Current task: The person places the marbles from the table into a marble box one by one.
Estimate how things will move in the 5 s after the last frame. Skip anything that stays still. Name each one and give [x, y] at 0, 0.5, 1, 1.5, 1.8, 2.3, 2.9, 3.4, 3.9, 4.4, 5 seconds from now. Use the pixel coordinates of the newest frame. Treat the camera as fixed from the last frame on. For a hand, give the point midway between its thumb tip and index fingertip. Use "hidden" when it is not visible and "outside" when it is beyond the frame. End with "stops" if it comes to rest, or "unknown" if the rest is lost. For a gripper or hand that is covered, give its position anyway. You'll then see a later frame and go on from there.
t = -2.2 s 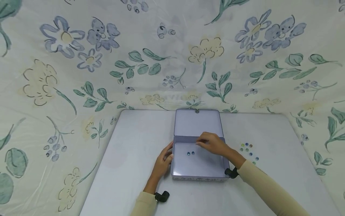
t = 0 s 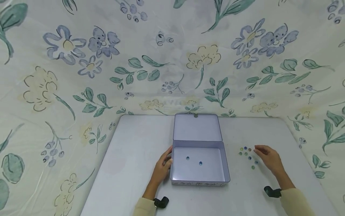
red glass marble: [250, 149] [250, 149] [250, 150] [249, 149] [249, 149] [250, 148] [252, 147] [252, 147] [247, 145] [240, 141] [233, 138]
right hand: [244, 147] [242, 149] [240, 149] [239, 149] [240, 149] [241, 148] [243, 147] [244, 147] [238, 144] [231, 142] [224, 138]

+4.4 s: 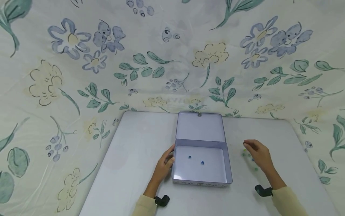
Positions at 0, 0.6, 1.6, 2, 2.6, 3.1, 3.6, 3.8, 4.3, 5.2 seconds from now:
red glass marble: [244, 143] [237, 140] [215, 139] [207, 139] [196, 144] [194, 145] [192, 147] [192, 149] [192, 153] [194, 155]
right hand: [234, 143] [227, 139] [206, 139] [198, 138] [188, 144] [185, 145] [184, 147] [183, 149] [183, 154] [185, 155]

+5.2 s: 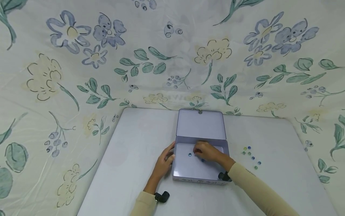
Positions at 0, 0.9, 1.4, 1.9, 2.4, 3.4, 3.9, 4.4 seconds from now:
red glass marble: [195, 153] [201, 156] stops
right hand: [185, 153] [183, 148] [192, 144] [203, 143] [218, 143] [249, 147] [250, 153] [252, 154]

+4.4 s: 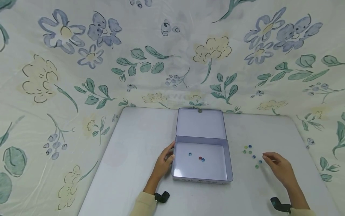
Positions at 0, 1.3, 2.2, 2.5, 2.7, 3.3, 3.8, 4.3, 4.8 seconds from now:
blue glass marble: [260, 161] [259, 161] [259, 160] [263, 159] [265, 157] [267, 156] [261, 152] [249, 147] [232, 142]
right hand: [253, 154] [250, 160] [250, 160] [254, 157] [256, 156] [257, 154] [251, 151] [239, 147] [222, 143]

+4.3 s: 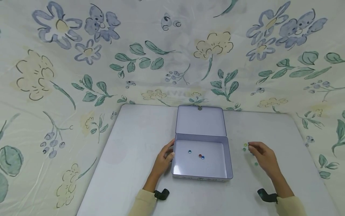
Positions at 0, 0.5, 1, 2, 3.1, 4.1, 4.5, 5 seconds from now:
blue glass marble: [249, 145] [232, 140] [219, 137] [200, 138] [195, 141] [193, 144] [193, 146] [195, 150]
right hand: [239, 144] [223, 140] [209, 137] [190, 138] [185, 141] [184, 145] [184, 146] [186, 149]

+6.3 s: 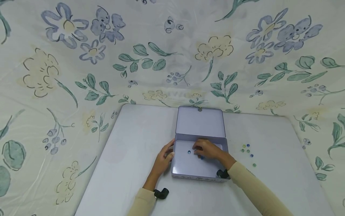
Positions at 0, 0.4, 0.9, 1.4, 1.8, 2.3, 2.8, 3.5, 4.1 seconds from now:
right hand: [185, 150] [185, 148] [186, 145] [189, 144] [195, 143] [205, 144] [213, 144] [229, 149] [240, 153]

